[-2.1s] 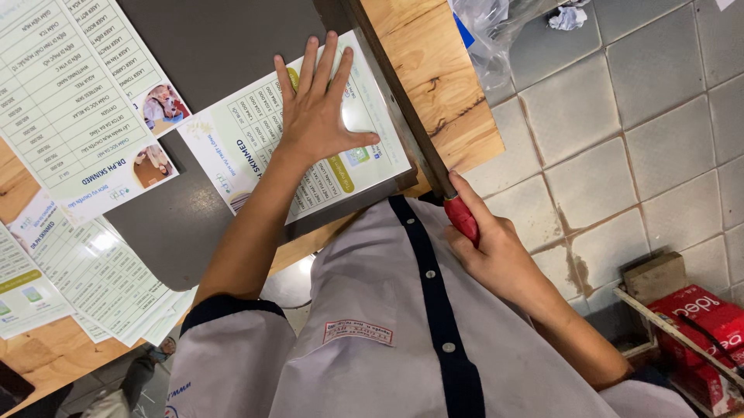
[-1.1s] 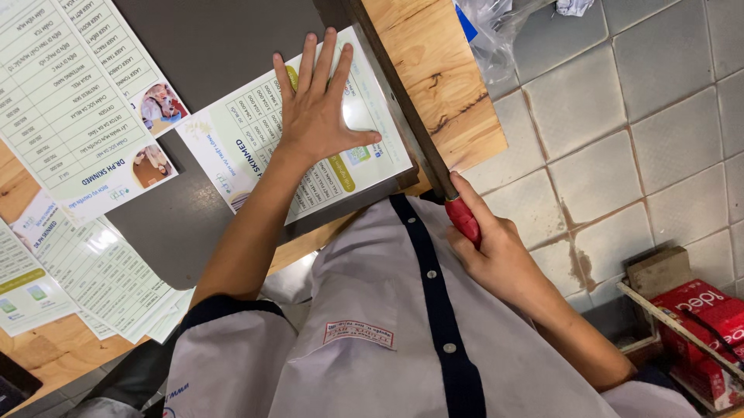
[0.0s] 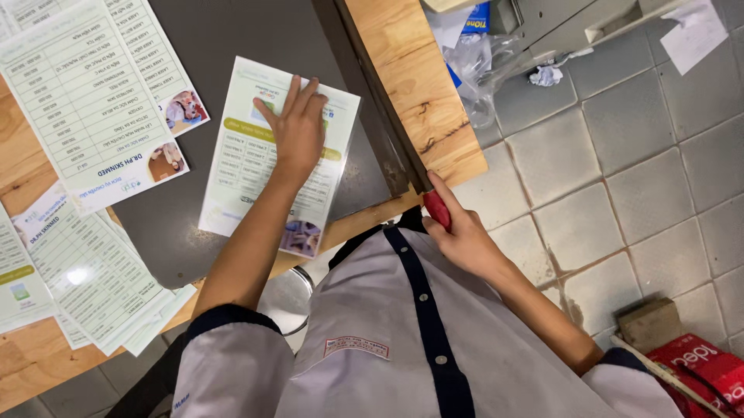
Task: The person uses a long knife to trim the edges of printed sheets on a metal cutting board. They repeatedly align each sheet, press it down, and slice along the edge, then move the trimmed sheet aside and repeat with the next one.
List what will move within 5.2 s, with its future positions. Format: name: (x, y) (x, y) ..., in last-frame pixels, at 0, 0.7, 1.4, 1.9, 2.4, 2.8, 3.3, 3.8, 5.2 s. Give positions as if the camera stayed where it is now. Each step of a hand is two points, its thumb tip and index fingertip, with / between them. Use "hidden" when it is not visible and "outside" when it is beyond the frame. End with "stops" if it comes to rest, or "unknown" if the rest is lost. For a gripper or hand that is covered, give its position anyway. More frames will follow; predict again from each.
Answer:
cutter blade with red handle: (389, 107) (400, 88) (400, 96) (397, 98) (398, 98) (399, 97) (398, 98) (397, 96) (417, 117)
laminated price sheet with green stripe: (280, 157) (316, 121) (316, 115) (315, 116) (315, 114) (316, 111) (316, 113) (315, 114) (313, 108)
left hand: (319, 115)/(325, 102) (345, 63)/(331, 25) (345, 57)/(330, 20) (344, 57)/(330, 21) (344, 56)/(330, 20) (344, 57)/(329, 18) (344, 59)/(330, 20) (344, 59)/(329, 20) (396, 162)/(368, 103)
right hand: (428, 222)/(433, 170) (461, 253)/(468, 181) (456, 255)/(460, 186) (459, 255)/(463, 187) (455, 254)/(458, 188) (454, 250)/(456, 182) (453, 252)/(457, 185) (453, 251)/(454, 184) (459, 244)/(459, 177)

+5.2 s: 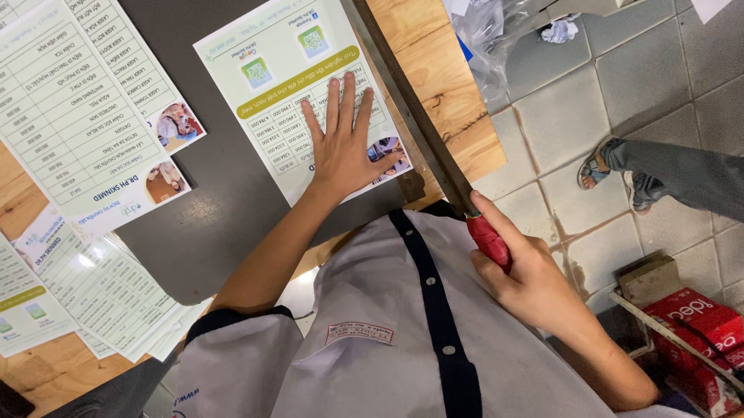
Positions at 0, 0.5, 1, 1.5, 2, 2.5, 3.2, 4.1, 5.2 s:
cutter blade with red handle: (425, 122) (423, 123) (423, 125) (423, 125) (425, 124) (398, 115) (403, 86) (394, 51) (417, 36)
laminated price sheet with green stripe: (303, 102) (302, 104) (301, 104) (299, 104) (300, 104) (304, 101) (321, 99) (133, 103) (170, 98)
laminated price sheet with green stripe: (23, 296) (23, 296) (23, 296) (23, 296) (23, 296) (23, 296) (23, 296) (23, 296) outside
left hand: (399, 158)/(365, 93) (400, 154)/(364, 92) (400, 153)/(363, 90) (400, 152)/(363, 89) (400, 153)/(364, 88) (401, 156)/(365, 82) (405, 192)/(380, 123) (139, 181)/(121, 165) (70, 198)/(32, 189)
right hand: (473, 261)/(474, 190) (473, 260)/(473, 190) (473, 258)/(472, 191) (473, 258)/(471, 190) (473, 254)/(471, 189) (439, 222)/(439, 175) (450, 216)/(453, 164) (469, 207)/(477, 150) (485, 219)/(486, 201)

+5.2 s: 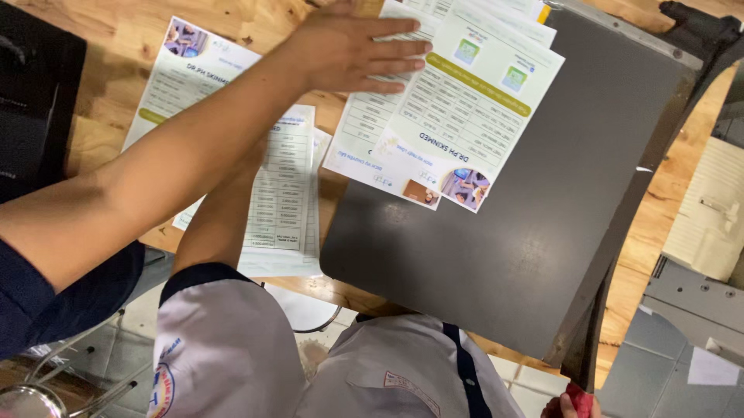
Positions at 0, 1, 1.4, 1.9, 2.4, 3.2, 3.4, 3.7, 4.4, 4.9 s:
cutter blade with red handle: (628, 232) (618, 230) (619, 243) (639, 256) (660, 246) (632, 246) (633, 246) (625, 245) (625, 247) (632, 258)
laminated price sheet with green stripe: (186, 110) (258, 220) (456, 259) (492, 235) (518, 205) (527, 203) (528, 201) (528, 201) (527, 202) (541, 198)
left hand: (329, 83)/(320, 54) (279, 246)/(277, 246) (459, 328)/(462, 316) (543, 243)/(556, 204) (568, 218)/(580, 180) (575, 218)/(588, 178) (576, 217)/(588, 178) (575, 216)/(588, 178) (574, 217)/(585, 178) (550, 257)/(592, 185)
right hand: (563, 381)/(569, 368) (550, 365)/(563, 343) (554, 370)/(594, 335) (577, 376)/(622, 344) (607, 397)/(655, 357) (588, 396)/(629, 352) (589, 394)/(632, 353) (584, 393)/(623, 352) (585, 392)/(624, 354) (592, 388)/(630, 348)

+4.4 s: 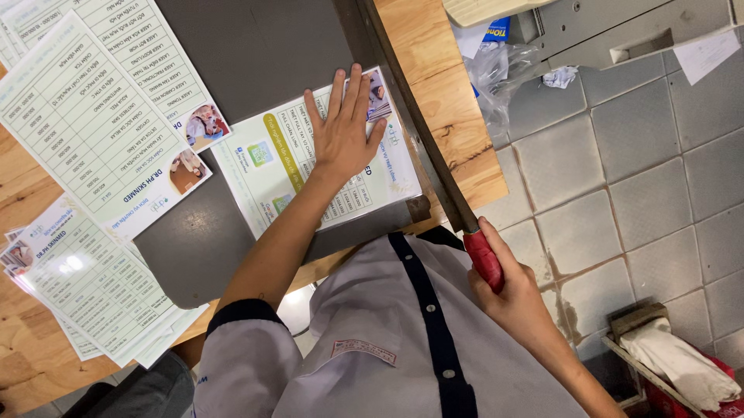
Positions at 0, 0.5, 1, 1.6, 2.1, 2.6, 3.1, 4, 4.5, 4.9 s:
cutter blade with red handle: (418, 125) (427, 133) (426, 135) (427, 138) (418, 133) (417, 132) (421, 108) (420, 118) (420, 116) (422, 125)
laminated price sheet with green stripe: (316, 161) (315, 152) (316, 152) (319, 151) (318, 148) (308, 169) (314, 150) (325, 117) stops
left hand: (382, 121)/(361, 79) (390, 175)/(368, 82) (389, 178)/(369, 83) (389, 179)/(369, 83) (391, 176)/(371, 80) (369, 158)/(356, 106) (354, 112)/(337, 60) (366, 79)/(347, 26) (367, 78)/(348, 27) (367, 102)/(355, 59)
right hand: (471, 278)/(483, 219) (471, 273)/(481, 213) (470, 269)/(480, 211) (469, 267)/(479, 209) (452, 251)/(459, 204) (456, 252)/(464, 201) (474, 274)/(491, 198) (472, 278)/(487, 209) stops

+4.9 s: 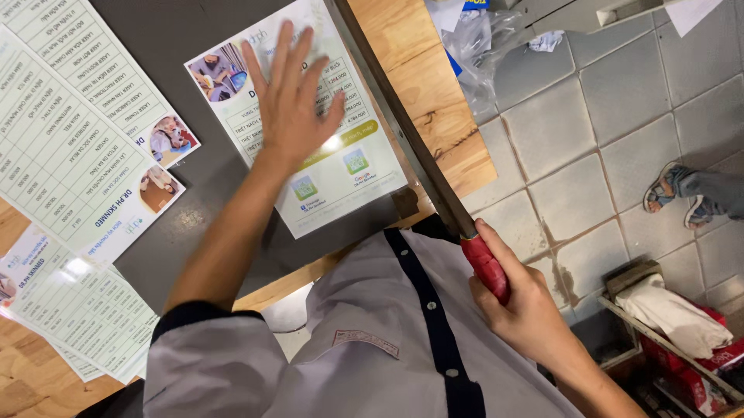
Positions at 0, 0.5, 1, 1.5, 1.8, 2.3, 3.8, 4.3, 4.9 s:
cutter blade with red handle: (407, 128) (417, 144) (418, 145) (394, 128) (396, 126) (412, 132) stops
laminated price sheet with green stripe: (298, 118) (294, 120) (293, 119) (296, 117) (302, 117) (300, 114) (298, 158) stops
left hand: (346, 102)/(328, 57) (396, 177)/(356, 114) (397, 176)/(356, 114) (397, 176)/(358, 113) (388, 168)/(360, 110) (366, 164)/(352, 115) (362, 121)/(350, 76) (364, 120)/(350, 76) (378, 169)/(348, 74)
right hand: (473, 286)/(480, 220) (477, 289)/(486, 222) (478, 288)/(486, 220) (440, 246)/(444, 200) (438, 243)/(444, 198) (468, 272)/(476, 206) (470, 275)/(477, 208) (466, 268)/(474, 207) (464, 263)/(470, 204)

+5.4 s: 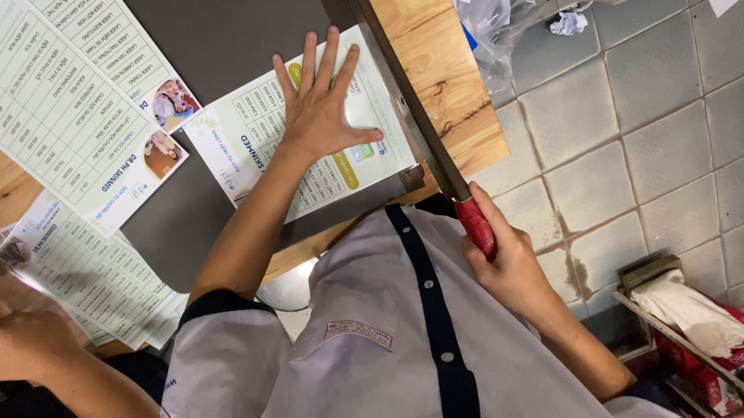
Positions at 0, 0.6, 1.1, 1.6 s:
cutter blade with red handle: (414, 110) (413, 107) (398, 102) (411, 90)
laminated price sheet with green stripe: (301, 130) (300, 128) (298, 135) (287, 124)
left hand: (380, 150)/(353, 49) (381, 149)/(352, 48) (371, 136)/(337, 56) (331, 88)/(305, 34)
right hand: (463, 247)/(473, 184) (463, 241)/(472, 185) (441, 223)/(448, 173) (470, 256)/(486, 177)

